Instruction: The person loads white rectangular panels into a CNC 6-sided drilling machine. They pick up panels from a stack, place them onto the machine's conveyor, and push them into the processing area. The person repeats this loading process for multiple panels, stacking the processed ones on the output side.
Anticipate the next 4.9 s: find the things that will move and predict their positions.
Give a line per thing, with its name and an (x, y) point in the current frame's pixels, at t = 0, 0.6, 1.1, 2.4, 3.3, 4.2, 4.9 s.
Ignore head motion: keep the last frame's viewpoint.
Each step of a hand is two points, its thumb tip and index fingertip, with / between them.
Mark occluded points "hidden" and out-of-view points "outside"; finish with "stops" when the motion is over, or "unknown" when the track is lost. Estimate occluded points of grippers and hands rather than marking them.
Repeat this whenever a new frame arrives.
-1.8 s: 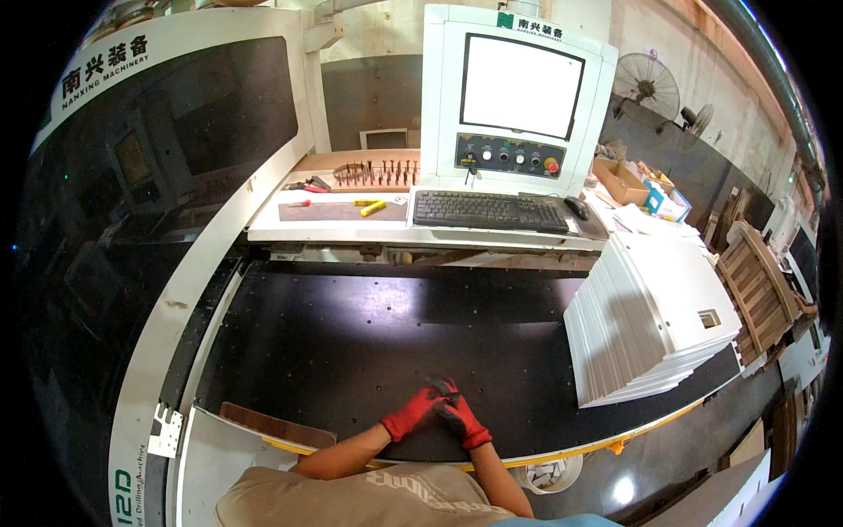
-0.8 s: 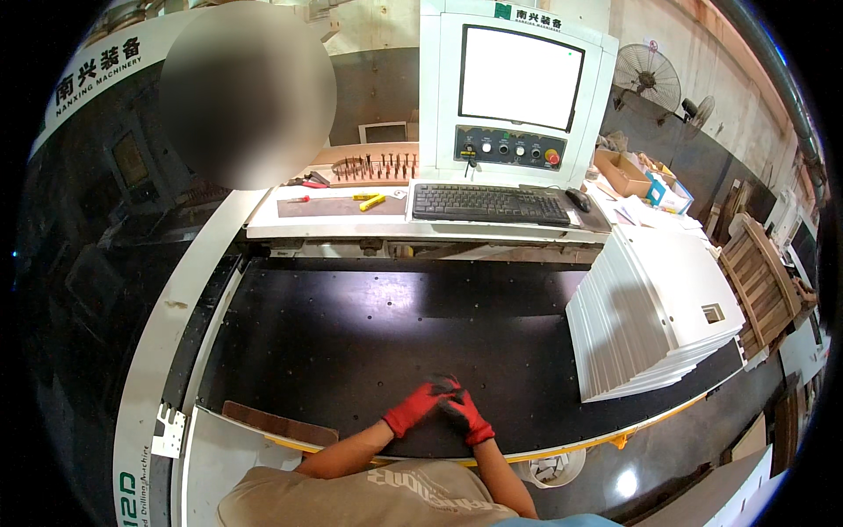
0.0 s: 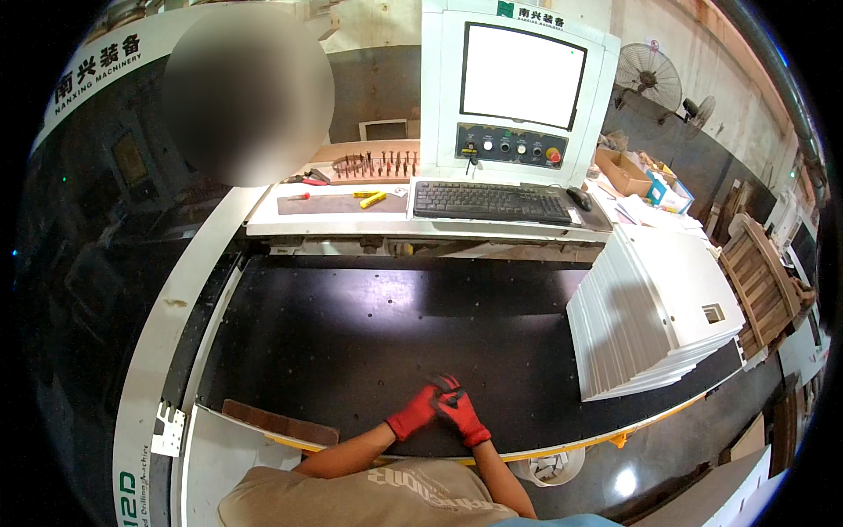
left hand: (446, 400)/(452, 390) (445, 400)/(451, 385) (452, 400)/(457, 392) (449, 403)/(455, 395) (449, 403)/(451, 396) (452, 408)/(453, 394) (256, 305)/(235, 305)
right hand: (429, 407)/(434, 403) (432, 407)/(435, 402) (430, 406)/(440, 377) (432, 402)/(432, 383) (435, 404)/(433, 387) (442, 399)/(438, 378) (357, 325)/(374, 307)

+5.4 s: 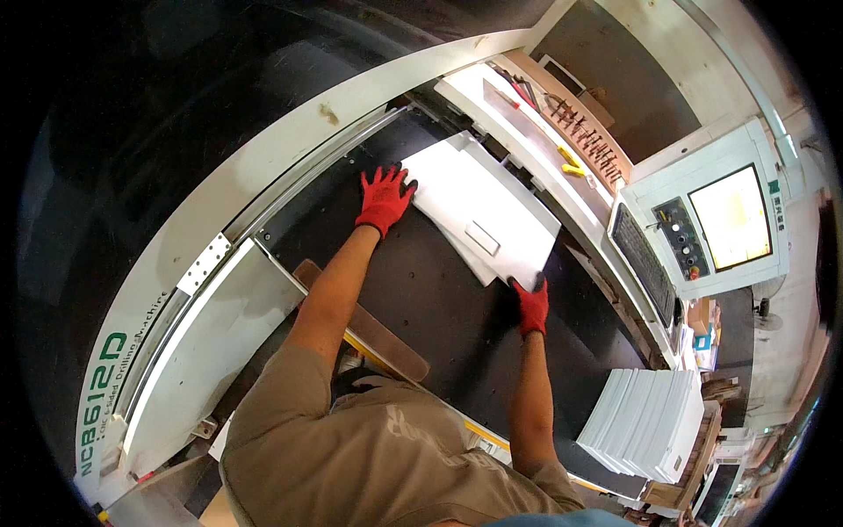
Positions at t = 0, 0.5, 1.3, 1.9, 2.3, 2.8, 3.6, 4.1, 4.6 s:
white panel with rectangular cutout: (485, 215) (547, 320) (566, 336) stops
white panel with rectangular groove: (458, 240) (451, 233) (454, 267) (438, 284) (435, 266) (445, 260) (462, 249) (446, 256) (438, 253)
plain white panel: (250, 457) (250, 457) (250, 457) (250, 457) (250, 457) (250, 457) (268, 464) (263, 479) (347, 388)
left hand: (413, 190)/(404, 169) (393, 211)/(376, 184) (379, 282)/(347, 262) (320, 298)/(307, 281) (320, 429)/(308, 430) (342, 470)/(327, 477) (313, 448)/(292, 454) (283, 493)/(269, 482) (316, 429)/(311, 412)
right hand: (511, 281)/(540, 274) (562, 386)/(584, 374) (453, 354)/(483, 323) (475, 342)/(488, 324) (479, 323)/(497, 305) (492, 323)/(505, 306) (505, 317)/(516, 297) (492, 325)/(507, 306) (502, 310)/(511, 289)

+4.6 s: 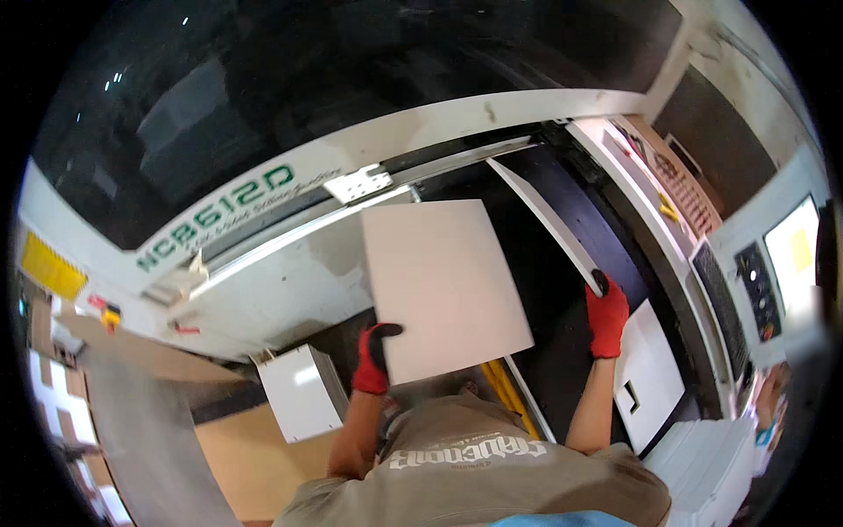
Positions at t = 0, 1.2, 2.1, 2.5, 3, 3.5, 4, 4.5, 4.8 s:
white panel with rectangular groove: (545, 224) (546, 163) (539, 157) (541, 154) (542, 152) (543, 152) (539, 153) (539, 153) (532, 142)
left hand: (392, 331)/(395, 319) (518, 175)/(496, 150) (514, 168)/(495, 136) (522, 181)/(506, 146) unknown
right hand: (586, 286)/(597, 273) (528, 202)/(553, 190) (520, 183)/(553, 176) (524, 180)/(554, 176) (525, 181)/(554, 175) (526, 180)/(553, 176) (531, 182)/(557, 175) (534, 182)/(556, 176) (527, 177)/(548, 168)

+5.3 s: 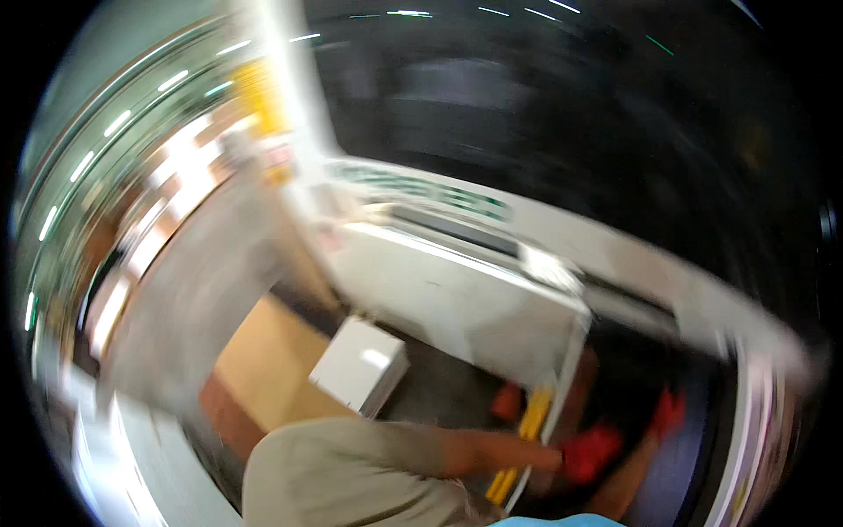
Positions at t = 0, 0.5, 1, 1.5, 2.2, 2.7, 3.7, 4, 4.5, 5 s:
left hand: (609, 458)/(626, 439) (580, 472)/(604, 452) outside outside outside outside outside outside outside outside
right hand: (665, 387)/(673, 384) outside outside outside unknown

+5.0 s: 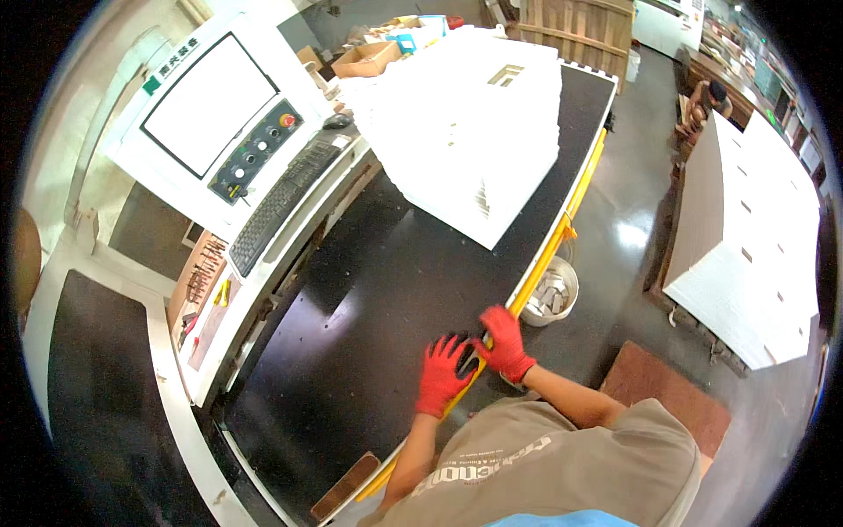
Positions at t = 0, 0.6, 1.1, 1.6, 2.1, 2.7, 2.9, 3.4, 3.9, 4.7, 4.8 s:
left hand: (475, 368)/(467, 341) (455, 379)/(444, 358) (454, 376)/(442, 364) (449, 387)/(438, 379) (451, 377)/(443, 368) (462, 374)/(458, 368) (465, 376)/(462, 368) (446, 387)/(441, 380) (384, 395)/(379, 387) (414, 484)/(403, 480) (441, 479)/(429, 475)
right hand: (479, 342)/(483, 320) (449, 393)/(427, 364) (448, 399)/(427, 365) (452, 401)/(428, 370) (455, 396)/(429, 368) (459, 396)/(433, 365) (454, 395)/(439, 360) (410, 396)/(394, 389) (366, 449)/(353, 456) (452, 409)/(441, 402) (459, 418)/(449, 413)

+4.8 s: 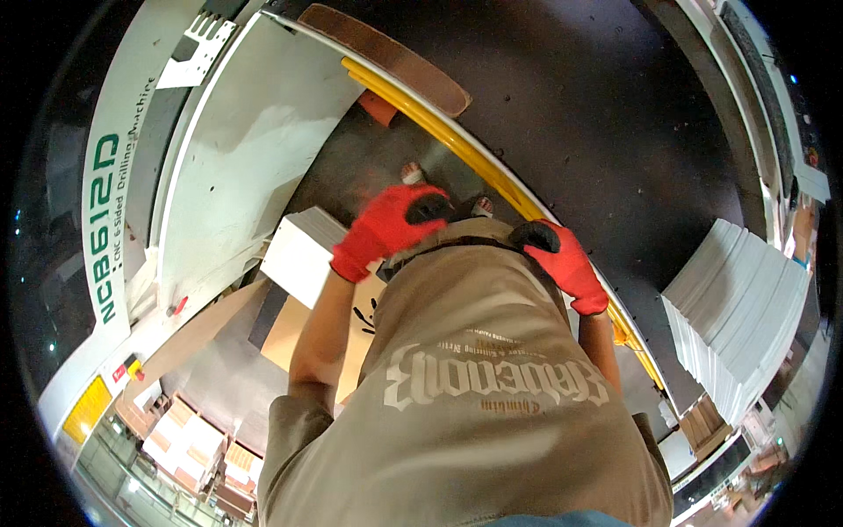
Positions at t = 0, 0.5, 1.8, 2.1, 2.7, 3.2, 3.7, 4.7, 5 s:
left hand: (443, 228)/(445, 205) (440, 361)/(434, 345) (366, 336)/(362, 315) (383, 334)/(379, 314) (379, 326)/(382, 313) (307, 415)/(298, 405) outside (295, 471)/(311, 344) (308, 460)/(338, 344)
right hand: (526, 247)/(528, 227) (476, 328)/(466, 301) (384, 324)/(373, 293) (400, 324)/(390, 297) (410, 304)/(398, 273) (670, 270)/(656, 240) (738, 268)/(741, 254) (391, 436)/(368, 404) (390, 435)/(366, 400)

